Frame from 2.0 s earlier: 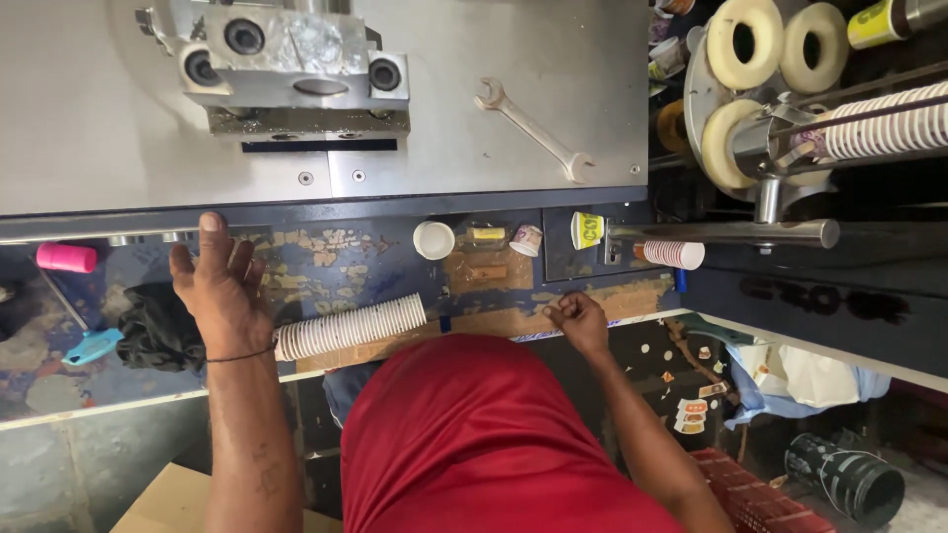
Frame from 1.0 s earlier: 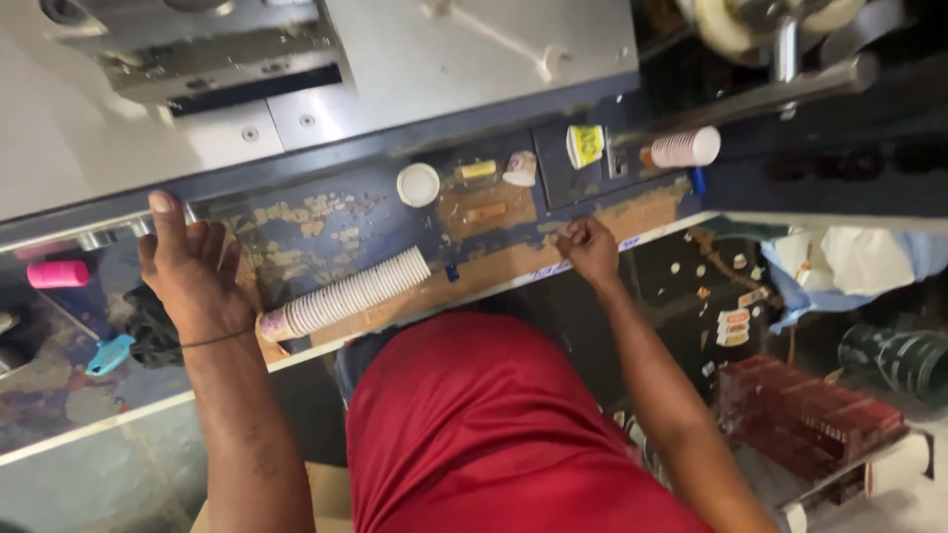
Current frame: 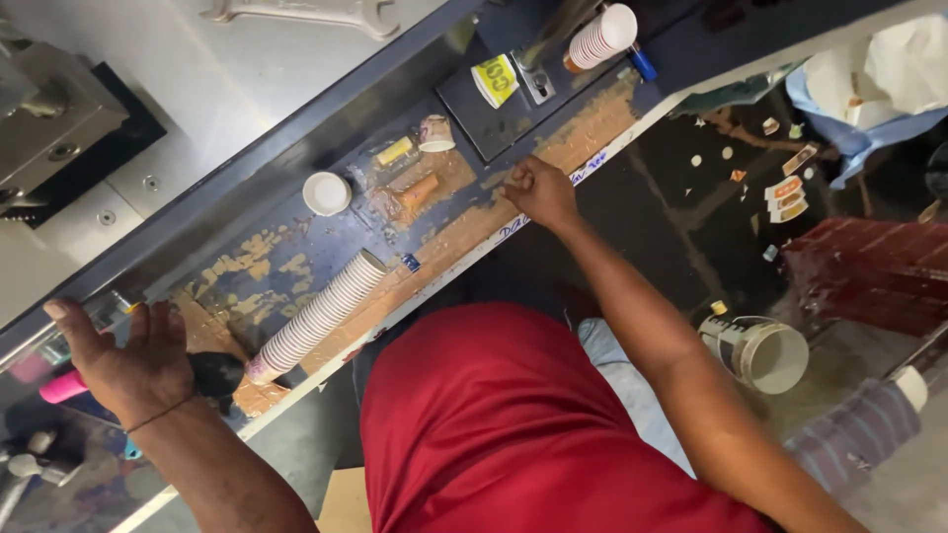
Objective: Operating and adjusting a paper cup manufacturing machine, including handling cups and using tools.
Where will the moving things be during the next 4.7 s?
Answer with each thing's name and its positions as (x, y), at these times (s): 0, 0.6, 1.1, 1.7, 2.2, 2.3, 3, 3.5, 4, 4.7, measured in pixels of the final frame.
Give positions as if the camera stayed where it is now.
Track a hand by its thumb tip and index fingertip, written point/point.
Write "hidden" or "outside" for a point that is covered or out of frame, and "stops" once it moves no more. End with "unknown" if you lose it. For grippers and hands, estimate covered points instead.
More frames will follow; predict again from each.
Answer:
left hand: (55, 315)/(97, 331) (51, 312)/(77, 324) (53, 318)/(94, 338) (58, 321)/(71, 314) (58, 317)/(81, 327) (58, 318)/(78, 320) (40, 325)/(62, 329) (41, 337)/(89, 347) (31, 346)/(96, 341) (46, 340)/(106, 330)
right hand: (501, 192)/(519, 180) (502, 193)/(519, 183) (502, 194)/(519, 183) (502, 196)/(519, 184) (502, 198)/(520, 184) (504, 198)/(519, 184) (591, 126)/(602, 123) outside outside outside

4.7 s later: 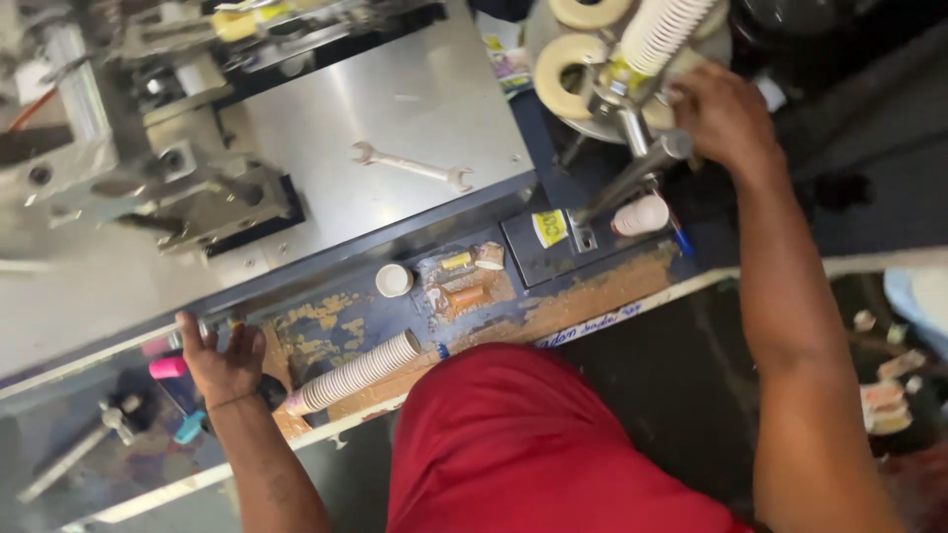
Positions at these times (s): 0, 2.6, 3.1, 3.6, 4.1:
right hand: (668, 100)/(671, 79) outside outside outside outside

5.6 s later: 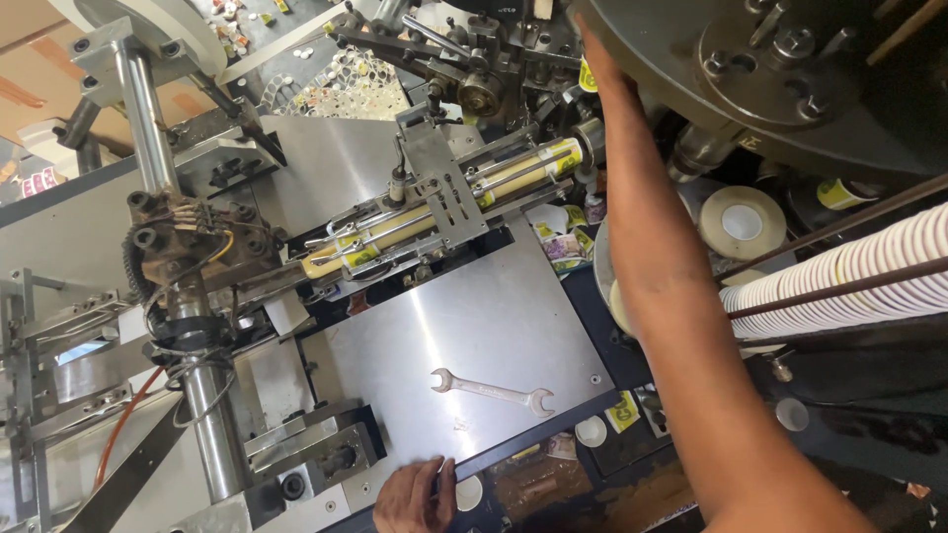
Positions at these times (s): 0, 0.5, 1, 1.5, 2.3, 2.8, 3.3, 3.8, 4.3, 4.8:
left hand: (447, 460)/(437, 458) (446, 460)/(436, 456) (448, 458)/(437, 454) (447, 460)/(437, 456) (444, 462)/(434, 461) outside outside outside outside outside
right hand: (579, 14)/(586, 21) (579, 15)/(595, 9) (579, 11)/(600, 5) (577, 7)/(600, 1) (565, 45)/(604, 42) (376, 451)/(380, 429) (548, 348)/(556, 350) (539, 357)/(548, 356) stops

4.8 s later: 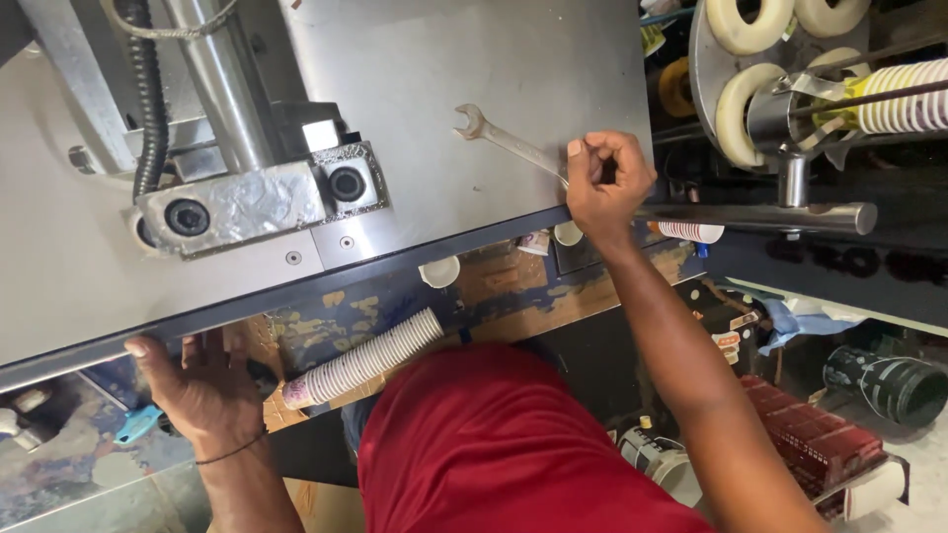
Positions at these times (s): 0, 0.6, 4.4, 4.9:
right hand: (576, 144)/(591, 142) (574, 144)/(589, 142) (555, 142)/(569, 133) (560, 141)/(572, 138)

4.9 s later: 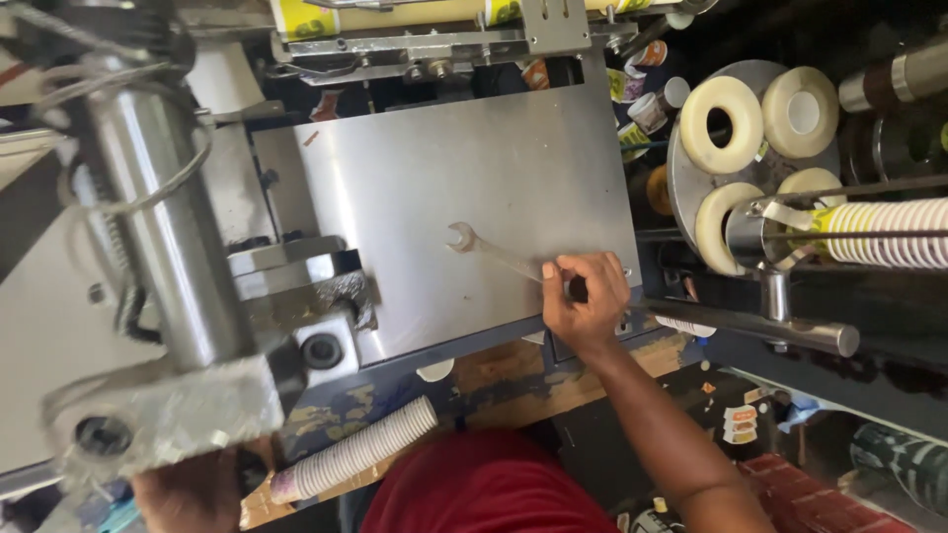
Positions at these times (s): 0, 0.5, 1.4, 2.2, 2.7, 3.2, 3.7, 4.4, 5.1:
left hand: (137, 476)/(162, 424) (140, 435)/(163, 403) (138, 436)/(145, 411) (121, 433)/(120, 414) (95, 427)/(83, 420) (112, 426)/(110, 412) (120, 424)/(124, 402) (112, 420)/(110, 401) (84, 414)/(108, 399)
right hand: (551, 263)/(562, 263) (574, 374)/(585, 380) (555, 409)/(572, 406) (552, 405)/(568, 398) (555, 407)/(569, 401) (554, 407)/(568, 401) (554, 407)/(568, 401) (557, 409)/(570, 404) (562, 413)/(575, 406)

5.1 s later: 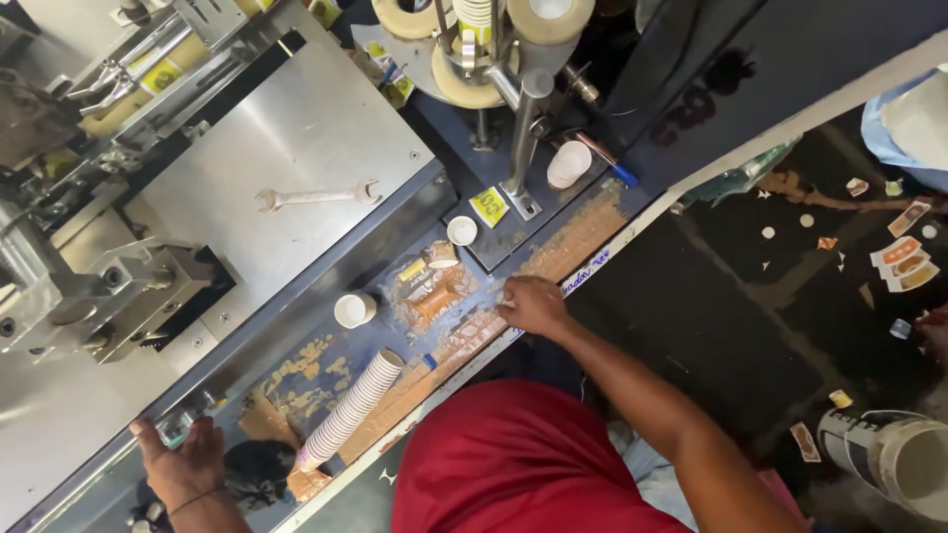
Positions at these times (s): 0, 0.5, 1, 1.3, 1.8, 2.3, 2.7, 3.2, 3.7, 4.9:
yellow printed paper cup: hidden hidden outside outside (639, 56) (451, 312) (429, 311) (440, 307) (391, 311) (304, 390)
left hand: (129, 432)/(165, 429) (132, 432)/(154, 432) (122, 436)/(158, 444) (125, 437)/(162, 435) (138, 426)/(168, 428) (141, 429)/(175, 426) (147, 428)/(179, 430) (145, 430)/(178, 430) (151, 439)/(176, 434) (295, 421)/(265, 389)
right hand: (498, 311)/(512, 300) (500, 310)/(512, 298) (554, 240)/(556, 235) (608, 49)/(605, 43) (627, 88)/(638, 82) (452, 327)/(451, 295) (429, 324)/(424, 284) (439, 321)/(435, 280) (389, 329)/(388, 283) (315, 380)/(318, 369)

